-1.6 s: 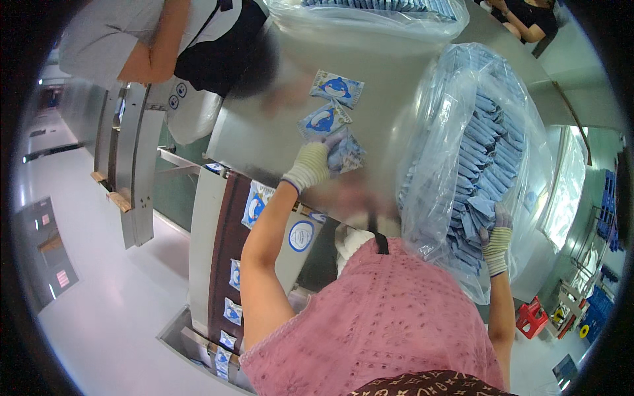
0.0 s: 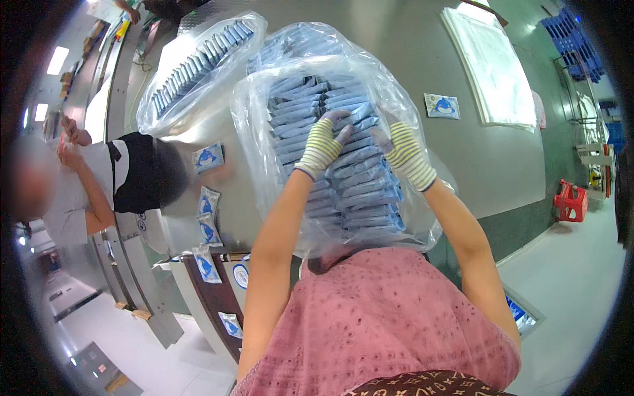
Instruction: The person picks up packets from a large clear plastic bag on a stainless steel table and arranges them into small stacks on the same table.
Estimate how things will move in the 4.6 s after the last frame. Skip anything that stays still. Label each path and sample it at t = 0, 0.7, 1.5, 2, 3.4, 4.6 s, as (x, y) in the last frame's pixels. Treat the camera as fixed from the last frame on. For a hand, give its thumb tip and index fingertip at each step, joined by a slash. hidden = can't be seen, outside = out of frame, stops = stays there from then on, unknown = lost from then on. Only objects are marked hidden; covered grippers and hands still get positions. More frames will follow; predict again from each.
bunch of blue dolphin packets: (354, 127) (357, 109) hidden hidden hidden hidden
bunch of blue dolphin packets: hidden hidden (219, 264) (232, 203) (215, 166) (336, 73)
left hand: (353, 130)/(348, 114) (351, 120)/(348, 111) (219, 267)/(211, 262) (243, 221)/(230, 208) (218, 183)/(204, 171) (327, 76)/(316, 60)
right hand: (366, 130)/(379, 100) (351, 96)/(353, 87) (379, 100)/(383, 94) (386, 100)/(389, 95) (352, 115)/(359, 95) (348, 59)/(339, 48)

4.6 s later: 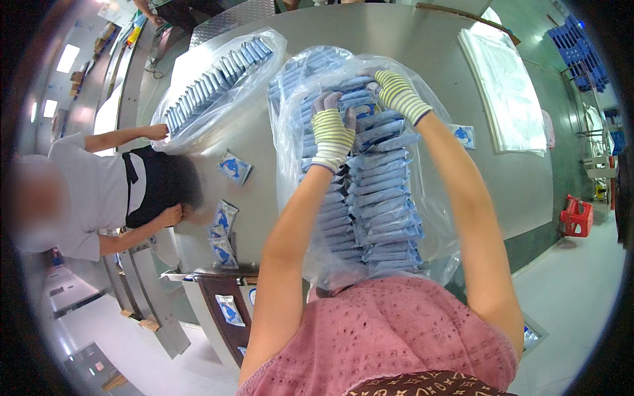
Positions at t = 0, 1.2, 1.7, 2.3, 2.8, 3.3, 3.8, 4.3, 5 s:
large clear plastic bag of packets: (365, 178) (365, 178) (365, 178) (347, 174) (356, 175) (363, 173) (363, 173) (363, 173) (358, 158)
bunch of blue dolphin packets: hidden hidden (233, 291) (256, 236) (229, 231) (241, 217) (345, 90) (344, 104) hidden
left hand: (351, 111)/(341, 94) (369, 138)/(363, 124) (229, 287)/(218, 285) (263, 242)/(248, 234) (233, 225)/(223, 219) (252, 219)/(239, 194) (340, 112)/(338, 89) (319, 92)/(326, 87) (320, 49)/(302, 36)
right hand: (371, 91)/(361, 79) (391, 114)/(392, 102) (353, 118)/(349, 101) (286, 210)/(273, 198) (287, 221)/(275, 211) (369, 93)/(379, 95) (368, 119)/(365, 113) (384, 69)/(362, 72) (346, 108)/(345, 84)

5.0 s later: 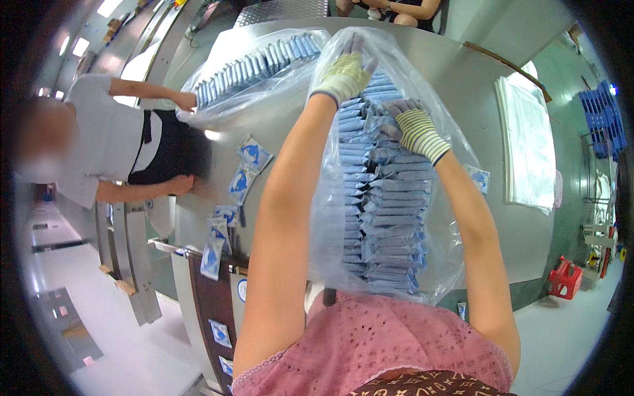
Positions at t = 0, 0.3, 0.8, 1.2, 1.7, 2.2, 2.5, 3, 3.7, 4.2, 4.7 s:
large clear plastic bag of packets: (384, 178) (380, 188) (349, 187) (351, 190) (369, 188) (386, 180) (386, 180) (402, 173) (387, 188) (370, 205) (370, 204)
bunch of blue dolphin packets: hidden hidden (225, 274) (235, 229) (267, 223) (271, 207) (379, 116) (396, 89) hidden hidden hidden
left hand: (377, 64)/(361, 46) (382, 164)/(388, 137) (229, 279)/(216, 268) (239, 233)/(226, 223) (263, 240)/(261, 218) (279, 238)/(274, 200) (361, 147)/(363, 98) (397, 99)/(388, 73) (364, 224)/(373, 186) (283, 285)/(281, 281) (225, 267)/(219, 253)
right hand: (384, 127)/(388, 104) (398, 119)/(401, 101) (307, 177)/(294, 162) (316, 200)/(303, 184) (334, 211)/(328, 192) (398, 104)/(400, 92) (391, 118)/(395, 105) (431, 80)/(443, 72) (436, 248)/(442, 227) (442, 291)/(474, 265) (364, 293)/(352, 278)

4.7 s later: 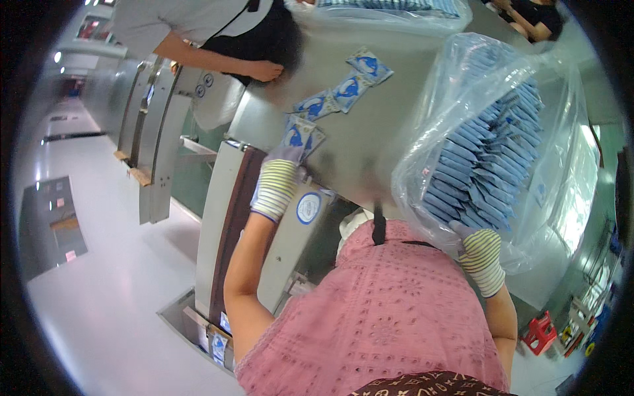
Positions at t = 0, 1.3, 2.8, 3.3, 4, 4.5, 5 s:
large clear plastic bag of packets: (490, 158) (485, 157) (488, 156) (484, 140) stops
bunch of blue dolphin packets: hidden (298, 146) (441, 202) (438, 204) (448, 208) (448, 207) (442, 202)
bunch of blue dolphin packets: hidden hidden hidden hidden (276, 186) (322, 153) (350, 108)
left hand: (302, 172)/(302, 154) (303, 151)/(296, 141) (431, 166)/(441, 133) (396, 94)/(390, 64) (278, 192)/(266, 178) (321, 160)/(313, 142) (355, 109)/(343, 100)
right hand: (459, 242)/(454, 223) (446, 247)/(446, 227) (437, 225)/(453, 181) (433, 232)/(451, 184) (444, 233)/(457, 183) (443, 236)/(457, 186) (440, 237)/(455, 189)

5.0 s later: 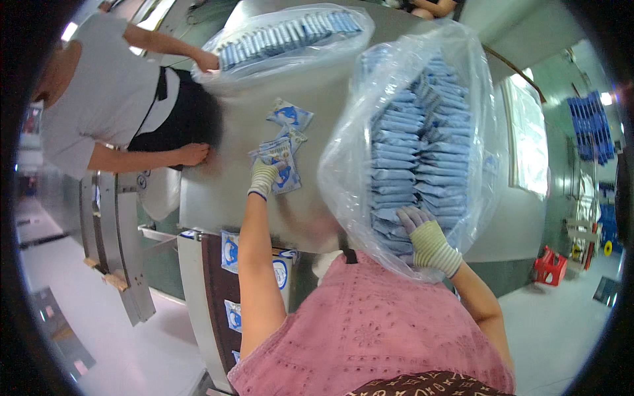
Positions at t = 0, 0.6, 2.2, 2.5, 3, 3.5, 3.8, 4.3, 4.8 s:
bunch of blue dolphin packets: (280, 163) (319, 143) (395, 191) (395, 190) hidden hidden hidden hidden hidden
bunch of blue dolphin packets: hidden hidden hidden hidden (247, 265) (266, 212) (291, 220) (304, 210) (275, 171)
left hand: (285, 164)/(272, 157) (327, 179)/(321, 138) (283, 121)/(298, 110) (210, 246)/(205, 242) (249, 266)/(238, 255) (273, 218)/(259, 204) (292, 229)/(287, 208) (297, 215)/(296, 204) (281, 184)/(274, 163)
right hand: (404, 258)/(402, 211) (395, 256)/(396, 211) (395, 220)/(393, 170) (398, 212)/(396, 168) (401, 204)/(401, 165) (399, 211)/(403, 167) (398, 212)/(402, 167) stops

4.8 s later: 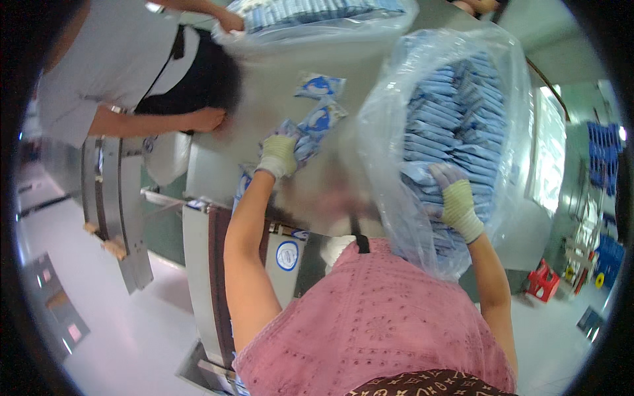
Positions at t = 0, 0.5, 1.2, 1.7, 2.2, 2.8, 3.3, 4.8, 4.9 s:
large clear plastic bag of packets: (446, 148) (446, 148) (463, 156) (450, 154) stops
bunch of blue dolphin packets: (297, 145) (459, 117) (436, 127) (428, 136) hidden hidden hidden hidden hidden
bunch of blue dolphin packets: hidden hidden hidden hidden hidden (268, 183) (328, 217) (492, 102) (491, 107)
left hand: (302, 158)/(297, 136) (445, 147)/(460, 116) (431, 154)/(446, 129) (423, 124)/(416, 108) (269, 204)/(261, 189) (277, 184)/(263, 171) (319, 221)/(323, 203) (462, 146)/(479, 91) (469, 135)/(480, 94)
right hand: (422, 211)/(434, 167) (420, 210)/(428, 172) (412, 202)/(408, 168) (418, 155)/(425, 119) (435, 145)/(441, 114) (435, 144)/(444, 113) (434, 145)/(443, 114) (422, 155)/(434, 122) (423, 158)/(435, 123)

